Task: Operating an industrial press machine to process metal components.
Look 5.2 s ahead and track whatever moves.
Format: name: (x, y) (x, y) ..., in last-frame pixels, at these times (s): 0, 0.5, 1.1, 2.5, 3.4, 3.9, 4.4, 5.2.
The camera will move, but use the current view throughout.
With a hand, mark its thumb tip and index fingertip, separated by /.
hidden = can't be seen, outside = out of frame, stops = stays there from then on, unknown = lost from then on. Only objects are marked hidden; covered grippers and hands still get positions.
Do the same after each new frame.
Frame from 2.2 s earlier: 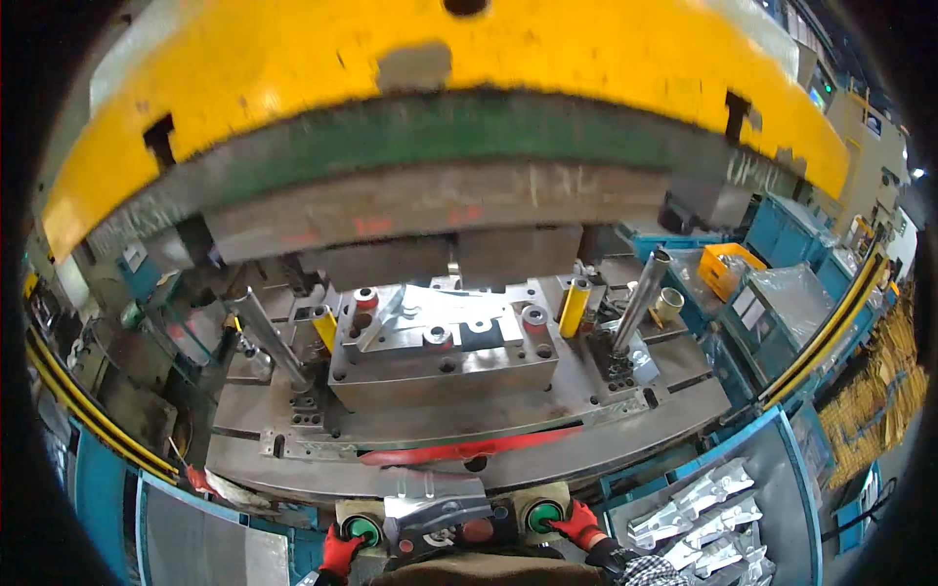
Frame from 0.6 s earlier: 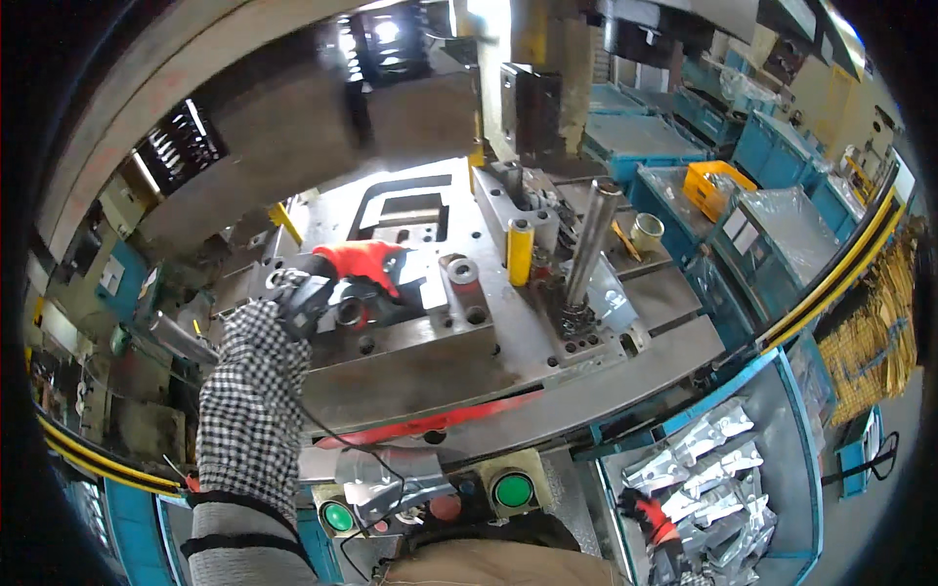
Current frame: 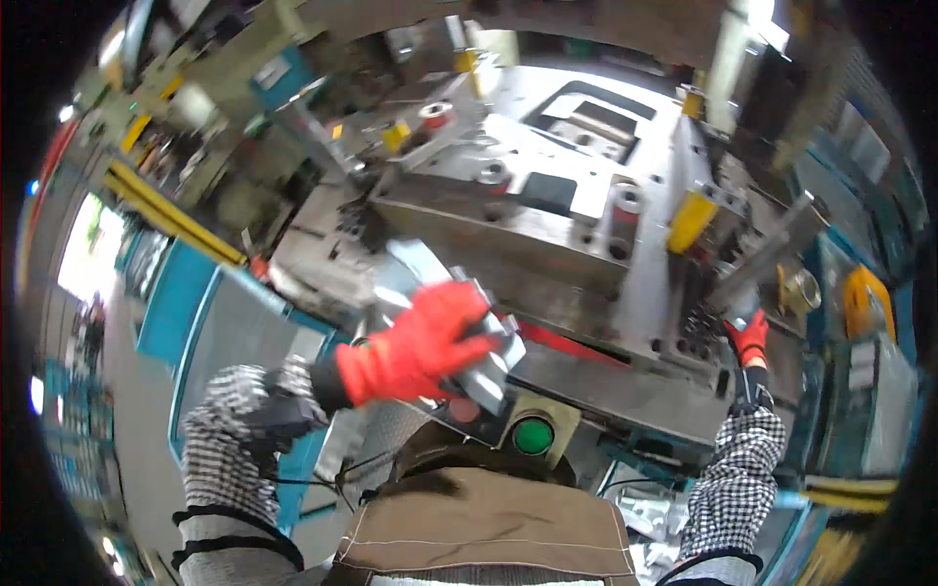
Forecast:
stamped sheet metal bracket: (447, 322) (449, 365) (442, 360) stops
stamped sheet metal bracket: (743, 300) (745, 304) (725, 418) (529, 153) (529, 153) (529, 153) (529, 153) (505, 100)
left hand: (455, 391)/(496, 334) (462, 405)/(493, 361) (403, 372)/(382, 315) (358, 343)/(340, 309) (376, 362)/(364, 338) (375, 361)/(362, 338) (375, 258)/(399, 223) (513, 155)/(539, 66)
right hand: (727, 324)/(761, 305) (731, 317)/(765, 295) (718, 444)/(750, 393) (556, 433)/(568, 404) (544, 436)/(583, 423) (539, 436)/(579, 423) (541, 438)/(582, 423) (712, 438)/(742, 426)

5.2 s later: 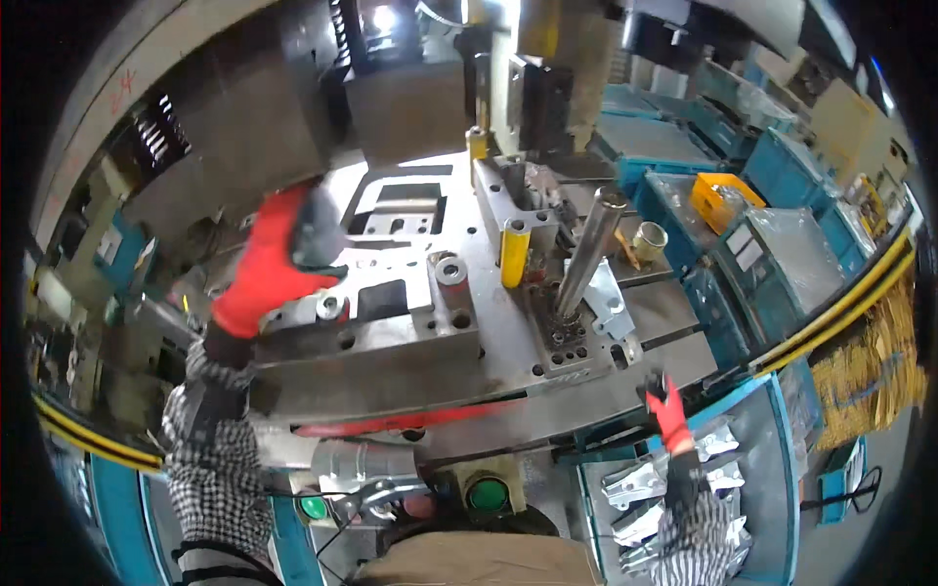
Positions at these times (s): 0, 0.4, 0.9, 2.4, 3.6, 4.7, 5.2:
stamped sheet metal bracket: (312, 231) (316, 479) (364, 481) (344, 475) (349, 494) stops
stamped sheet metal bracket: (607, 300) (596, 272) (598, 267) (357, 266) (369, 251) hidden hidden
left hand: (336, 283)/(328, 194) (343, 515)/(305, 453) (410, 508)/(405, 463) (359, 505)/(314, 456) (317, 512)/(299, 490) stops
right hand: (638, 398)/(658, 372) (594, 304)/(616, 266) (595, 290)/(614, 255) (381, 281)/(352, 236) (499, 497)/(511, 456) stops

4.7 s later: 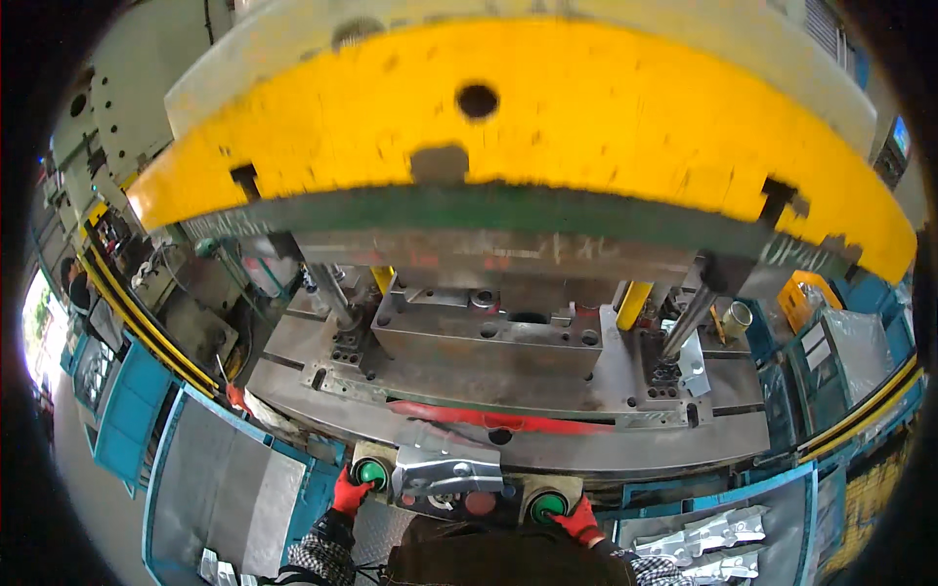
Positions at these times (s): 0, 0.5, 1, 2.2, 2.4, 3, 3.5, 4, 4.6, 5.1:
stamped sheet metal bracket: hidden hidden (493, 274) (471, 477) (452, 475) (438, 463) (450, 459) stops
stamped sheet metal bracket: (692, 363) (692, 363) (692, 363) (675, 333) (679, 341) (755, 371) (631, 316) (498, 273) stops
left hand: (370, 481)/(358, 463) (366, 479)/(355, 460) (492, 311)/(506, 253) (500, 509)/(528, 476) (493, 502)/(516, 465) (414, 484)/(387, 451) (420, 481)/(391, 443) (425, 485)/(398, 447) (371, 463)/(345, 434) (368, 476)/(350, 458)
right hand: (540, 515)/(569, 487) (540, 517)/(569, 492) (566, 521)/(581, 497) (677, 361)/(698, 334) (675, 359)/(696, 333) (720, 395)/(736, 375) (635, 363)/(640, 299) (515, 290)/(496, 254) (524, 394)/(524, 360) (542, 522)/(574, 499)

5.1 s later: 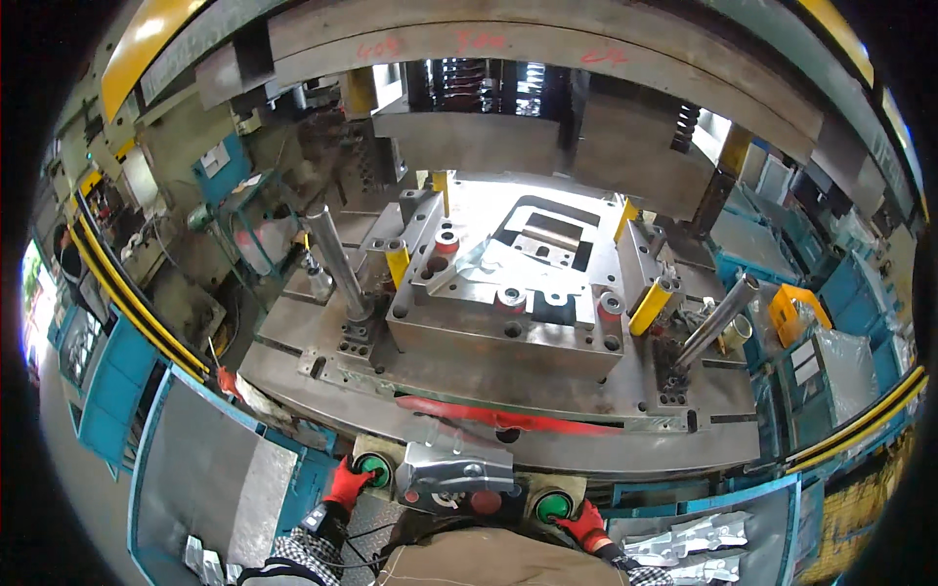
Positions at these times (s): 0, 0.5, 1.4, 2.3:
left hand: (371, 470)/(352, 449) (374, 471)/(357, 452) (371, 439)/(377, 410) (549, 323)/(574, 241)
right hand: (546, 521)/(577, 499) (546, 521)/(578, 501) (549, 522)/(577, 501) (611, 512)/(617, 492)

